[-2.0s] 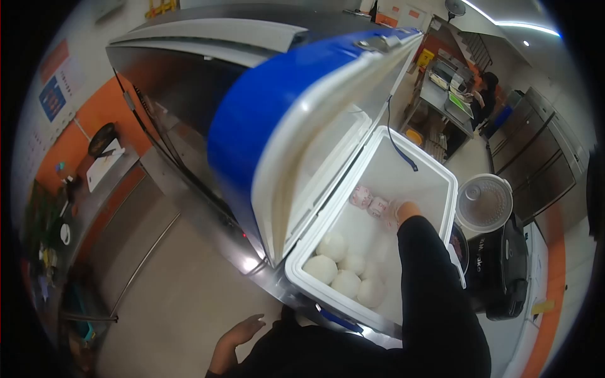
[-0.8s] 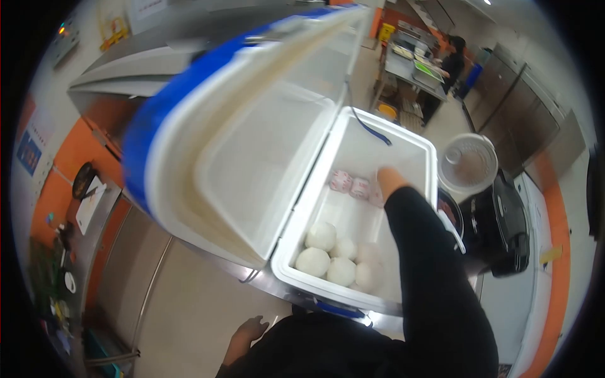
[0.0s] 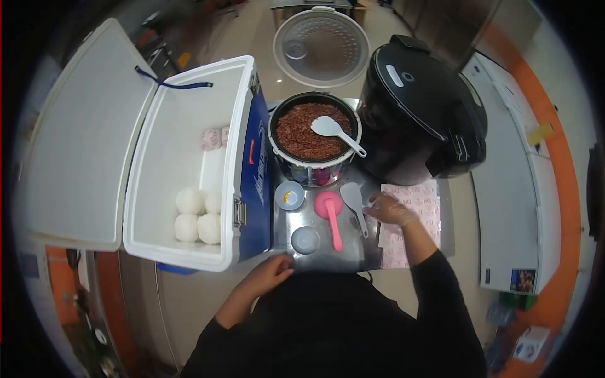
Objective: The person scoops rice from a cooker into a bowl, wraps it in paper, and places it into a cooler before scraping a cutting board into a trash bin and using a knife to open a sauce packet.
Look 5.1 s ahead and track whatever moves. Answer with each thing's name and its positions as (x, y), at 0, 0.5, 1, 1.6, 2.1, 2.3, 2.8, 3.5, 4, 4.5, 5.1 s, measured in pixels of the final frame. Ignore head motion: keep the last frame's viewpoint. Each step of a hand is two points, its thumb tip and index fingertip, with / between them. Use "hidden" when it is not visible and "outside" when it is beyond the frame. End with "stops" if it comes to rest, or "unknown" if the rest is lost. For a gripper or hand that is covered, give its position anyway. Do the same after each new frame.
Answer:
small pale blue bowl: (305, 240) (306, 239) (300, 209) (306, 218) (312, 224) (307, 224) (310, 223) (309, 218) (309, 217) (307, 216) (292, 156)
white rice paddle: (335, 131) (335, 131) (326, 124) (305, 106) (295, 123) (307, 123) (316, 106) (341, 129) (330, 130) (321, 132) (319, 123)
left hand: (291, 271)/(290, 259) (315, 249)/(312, 226) (285, 199)/(290, 190) (292, 205)/(301, 201) (299, 211)/(308, 207) (296, 211)/(305, 207) (298, 210)/(307, 207) (297, 206)/(306, 204) (298, 206)/(305, 203) (293, 205)/(302, 202) (285, 146)/(275, 142)
right hand: (365, 212)/(371, 200) (366, 205)/(370, 193) (337, 120)/(337, 118) (308, 105)/(310, 106) (301, 114)/(302, 116) (314, 111)/(313, 113) (326, 101)/(327, 101) (352, 127)/(352, 127) (339, 126)/(343, 127) (314, 129)/(322, 132) (327, 114)/(329, 116)

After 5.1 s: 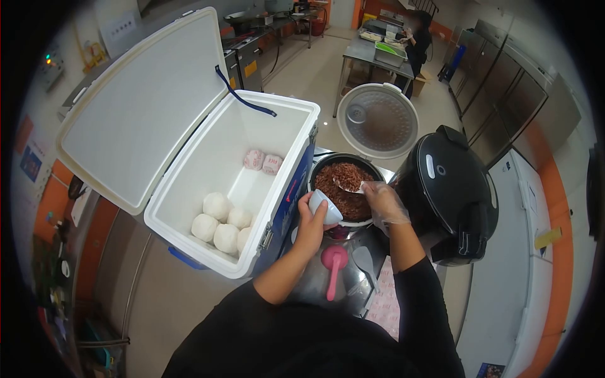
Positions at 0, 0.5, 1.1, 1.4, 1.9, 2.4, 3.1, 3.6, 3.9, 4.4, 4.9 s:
small pale blue bowl: (324, 208) (348, 186) (351, 181) (337, 175) (321, 219) (319, 214) (350, 185) (345, 179) (329, 179) (325, 184) (322, 183)
white rice paddle: (354, 186) (368, 191) (386, 174) (368, 208) (342, 196) (343, 194) (363, 187) (384, 188) (367, 187) (362, 185) (350, 182)
left hand: (322, 198)/(314, 190) (348, 170)/(339, 169) (338, 165)/(349, 167) (319, 162)/(333, 163) (304, 212)/(308, 206) (304, 204)/(306, 200) (345, 169)/(342, 170) (331, 166)/(336, 166) (313, 169)/(318, 168) (308, 173)/(312, 171) (304, 176)/(309, 172)
right hand: (364, 182)/(364, 184) (373, 184)/(374, 186) (398, 176)/(399, 177) (387, 203)/(385, 202) (346, 194)/(349, 194) (345, 187)/(349, 192) (371, 203)/(371, 185) (394, 193)/(396, 193) (373, 190)/(374, 191) (371, 186)/(370, 186) (355, 184)/(357, 184)

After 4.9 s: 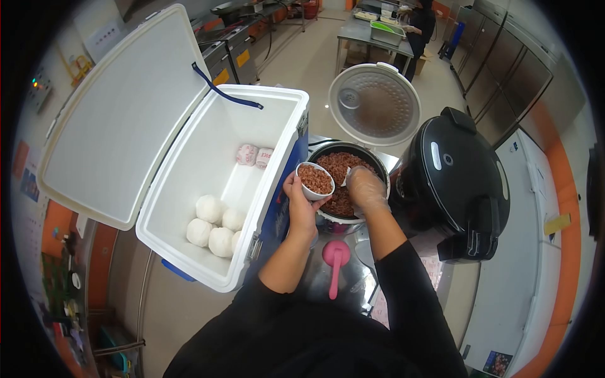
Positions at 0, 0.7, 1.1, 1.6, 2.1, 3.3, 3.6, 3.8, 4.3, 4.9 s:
small pale blue bowl: (315, 180) (332, 182) (346, 178) (332, 175) (340, 179) (342, 174) (331, 163) (326, 161) (334, 173) (415, 300)
white rice paddle: (347, 176) (365, 185) (354, 182) (371, 176) (351, 178) (353, 161) (351, 173) (356, 184) (355, 181) (366, 188)
left hand: (293, 175)/(300, 168) (325, 170)/(322, 164) (350, 171)/(338, 163) (315, 167)/(330, 160) (323, 165)/(334, 159) (333, 154)/(344, 153) (317, 153)/(321, 147) (308, 153)/(310, 145) (312, 168)/(329, 157) (381, 297)/(386, 287)
right hand: (353, 177)/(355, 177) (372, 189)/(376, 187) (367, 205)/(367, 196) (384, 190)/(385, 188) (369, 184)/(367, 195) (379, 166)/(372, 182) (374, 175)/(370, 191) (378, 184)/(376, 199) (363, 186)/(363, 182) (437, 298)/(423, 286)

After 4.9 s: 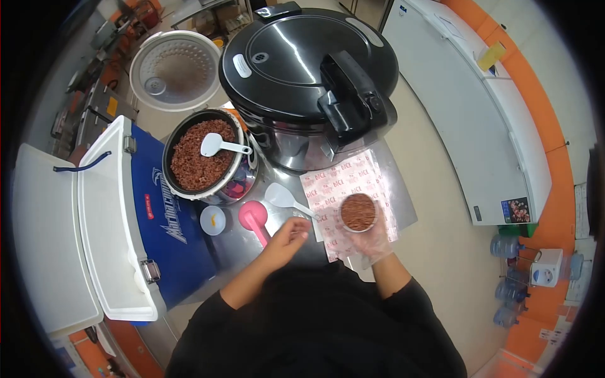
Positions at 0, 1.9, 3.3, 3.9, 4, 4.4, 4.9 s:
small pale blue bowl: (358, 213) (253, 250) (242, 255) stops
printed paper wrapper with rice portion: (345, 198) (345, 198) (353, 214) (365, 224) (365, 225) (364, 223) (363, 220)
left hand: (306, 235)/(308, 221) (344, 245)/(346, 238) (343, 249)/(333, 232) (332, 248)/(319, 228) (334, 249)/(323, 228) (333, 242)/(332, 237) (349, 241)/(350, 229)
right hand: (379, 198)/(353, 194) (256, 261)/(247, 234) (375, 227)/(376, 225) (385, 244)/(384, 241) (384, 243)/(383, 239) (383, 224)/(382, 221) (381, 208)/(380, 207)

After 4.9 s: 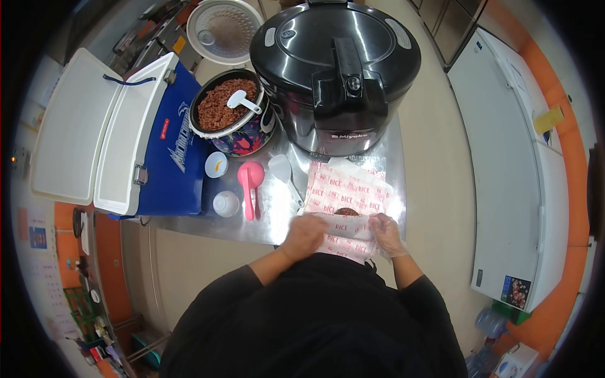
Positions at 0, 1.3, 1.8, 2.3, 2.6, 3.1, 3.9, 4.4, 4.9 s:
printed paper wrapper with rice portion: (346, 219) (347, 215) (342, 215) (341, 219) (344, 226) (347, 214) (345, 211) (344, 206) (342, 201)
right hand: (372, 217)/(372, 217) (357, 198)/(352, 192) (356, 232)/(349, 216) (356, 234)/(350, 217) (360, 242)/(359, 233) (366, 224)/(369, 217) (369, 217)/(370, 213) (352, 216)/(360, 198) (330, 197)/(348, 194)

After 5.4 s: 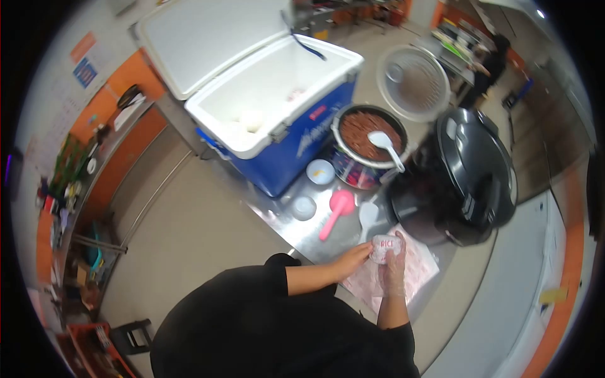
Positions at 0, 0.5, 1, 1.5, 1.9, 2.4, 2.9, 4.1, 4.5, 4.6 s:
printed paper wrapper with rice portion: (385, 249) (264, 113) (292, 77) (296, 89) (292, 92) (297, 90) (248, 49) (296, 94) hidden hidden
left hand: (370, 245)/(375, 240) (265, 147)/(259, 114) (216, 102)/(222, 87) (222, 108)/(231, 94) (220, 106)/(228, 92) (220, 106)/(229, 99) (217, 100)/(223, 90) (224, 101)/(228, 94) stops
right hand: (390, 247)/(395, 230) (238, 113)/(277, 96) (287, 62)/(287, 72) (294, 82)/(302, 82) (288, 88)/(296, 83) (291, 88)/(297, 87) (266, 80)/(275, 77) (290, 98)/(298, 87) (287, 89)/(297, 82) (307, 91)/(314, 86)

